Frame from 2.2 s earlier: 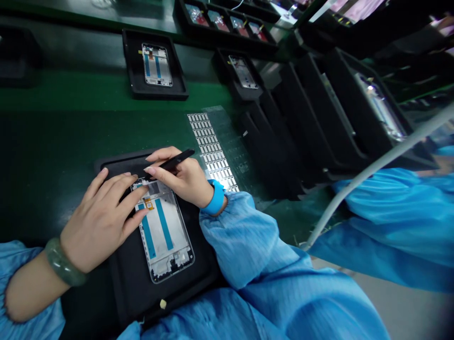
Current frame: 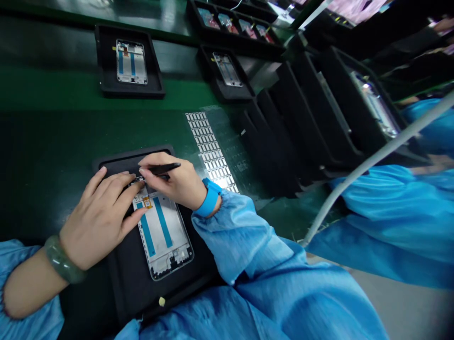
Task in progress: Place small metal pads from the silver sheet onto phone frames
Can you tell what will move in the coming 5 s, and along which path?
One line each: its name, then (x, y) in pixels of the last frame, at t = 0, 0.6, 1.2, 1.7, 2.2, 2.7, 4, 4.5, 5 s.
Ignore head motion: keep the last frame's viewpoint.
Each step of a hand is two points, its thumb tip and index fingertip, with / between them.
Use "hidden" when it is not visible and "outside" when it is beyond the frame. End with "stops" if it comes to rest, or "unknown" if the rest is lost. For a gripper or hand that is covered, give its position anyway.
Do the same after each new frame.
black tweezers: (160, 170) (167, 165) (167, 163) (162, 174) (167, 208) (174, 162) (171, 166) (178, 159) (165, 158)
left hand: (143, 208)/(142, 183) (143, 208)/(144, 183) (143, 208)/(144, 183) (143, 208)/(142, 184) (143, 208)/(139, 186) (142, 208)/(140, 183) (136, 181)/(133, 178) (135, 178)/(132, 178) (137, 190)/(132, 177)
right hand: (143, 173)/(138, 168) (144, 171)/(144, 166) (143, 171)/(145, 163) (141, 179)/(138, 174) (148, 196)/(133, 194) (150, 170)/(149, 162) (149, 174)/(147, 170) (152, 167)/(152, 161) (143, 168)/(141, 157)

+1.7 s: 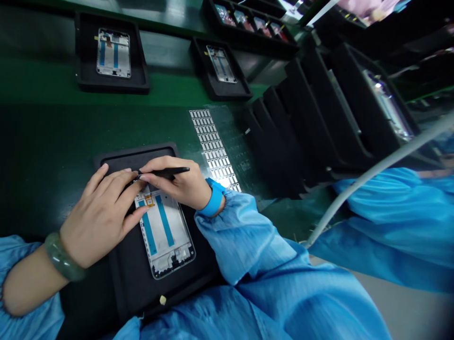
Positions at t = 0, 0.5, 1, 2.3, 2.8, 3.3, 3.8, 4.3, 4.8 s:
black tweezers: (165, 172) (169, 207) (177, 160) (174, 165) (182, 158) (168, 156) (173, 151) (168, 163) (167, 166)
left hand: (144, 206)/(143, 182) (144, 206)/(141, 184) (143, 206)/(142, 181) (138, 179)/(135, 175) (137, 176)/(134, 176) (139, 188)/(134, 174) (139, 189)/(130, 171) (138, 189)/(129, 176) (139, 189)/(130, 176)
right hand: (143, 177)/(141, 172) (150, 194)/(135, 192) (152, 168)/(151, 160) (151, 172)/(150, 168) (155, 165)/(154, 158) (145, 166)/(144, 154) (145, 165)/(146, 152) (145, 172)/(142, 165) (144, 174)/(139, 167)

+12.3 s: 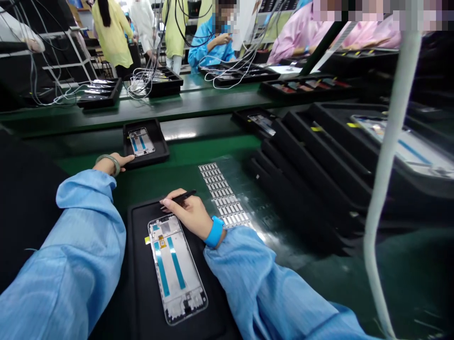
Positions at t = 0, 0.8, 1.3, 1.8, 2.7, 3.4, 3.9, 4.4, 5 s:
black tweezers: (180, 197) (176, 195) (177, 195) (180, 193) (180, 201) (176, 207) (179, 202) (175, 206) (175, 205)
black tray with phone frame: (144, 144) (41, 160) outside hidden hidden hidden hidden hidden hidden
right hand: (164, 201)/(165, 202) (159, 201)/(162, 199) (160, 199)/(162, 199) (162, 197)/(165, 194) (162, 207)/(164, 206) (157, 215)/(160, 211) (159, 209)/(163, 207) stops

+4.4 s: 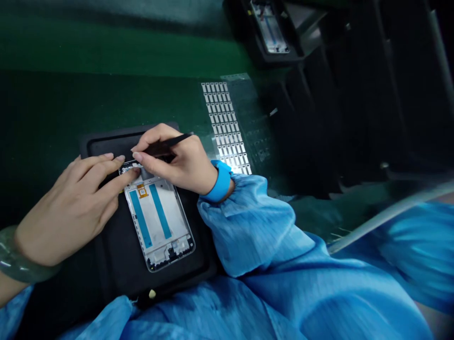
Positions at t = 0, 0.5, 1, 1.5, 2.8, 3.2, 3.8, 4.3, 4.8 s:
black tweezers: (167, 144) (166, 142) (171, 140) (163, 146) (334, 186) (326, 207) (306, 212) (242, 190) (238, 193)
silver sheet of metal pads: (226, 128) (226, 128) (226, 128) (226, 128) (226, 128) (226, 128) (243, 148) (223, 149) (211, 155)
right hand: (139, 153)/(137, 150) (137, 148)/(139, 146) (139, 149)/(142, 148) (136, 152)/(140, 151) (309, 177)/(304, 177) (306, 196)/(299, 197) (288, 210)/(277, 197) (222, 194)/(219, 193) (216, 195)/(212, 195)

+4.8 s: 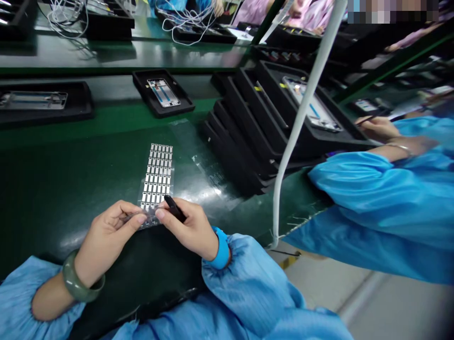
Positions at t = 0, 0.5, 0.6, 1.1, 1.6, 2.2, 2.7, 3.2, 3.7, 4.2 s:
black tweezers: (175, 209) (177, 206) (178, 205) (182, 211) (167, 234) (271, 202) (242, 195) (238, 193) (233, 191) (234, 187)
silver sheet of metal pads: (157, 183) (153, 190) (153, 191) (144, 196) (132, 210) (144, 195) (166, 178) (165, 176) (165, 176) (177, 172)
left hand: (145, 216)/(142, 214) (147, 217)/(148, 213) (148, 217)/(150, 214) (140, 216)/(156, 223) (153, 234)/(137, 253) (171, 236)/(178, 215) (197, 211)/(207, 207) (192, 210)/(205, 212) (191, 211)/(205, 214) (193, 209)/(208, 217)
right hand: (155, 214)/(157, 215) (157, 210)/(158, 211) (157, 212)/(158, 212) (160, 221)/(159, 219) (150, 247)/(147, 238) (248, 206)/(232, 205) (230, 191)/(228, 194) (227, 187)/(225, 191) (223, 187)/(220, 190) (223, 181)/(221, 184)

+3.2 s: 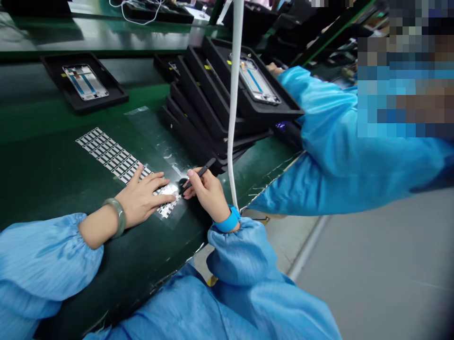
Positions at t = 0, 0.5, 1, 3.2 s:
black tweezers: (199, 174) (195, 173) (195, 169) (82, 181)
silver sheet of metal pads: (126, 170) (126, 170) (137, 163) (115, 167)
small metal pad: hidden (179, 185) (178, 189) (40, 213)
left hand: (159, 199)/(173, 198) (159, 200)/(174, 199) (160, 198)/(176, 202) (45, 329)/(60, 308)
right hand: (188, 170)/(188, 174) (185, 170)/(185, 174) (183, 165)/(184, 167) (49, 195)/(74, 182)

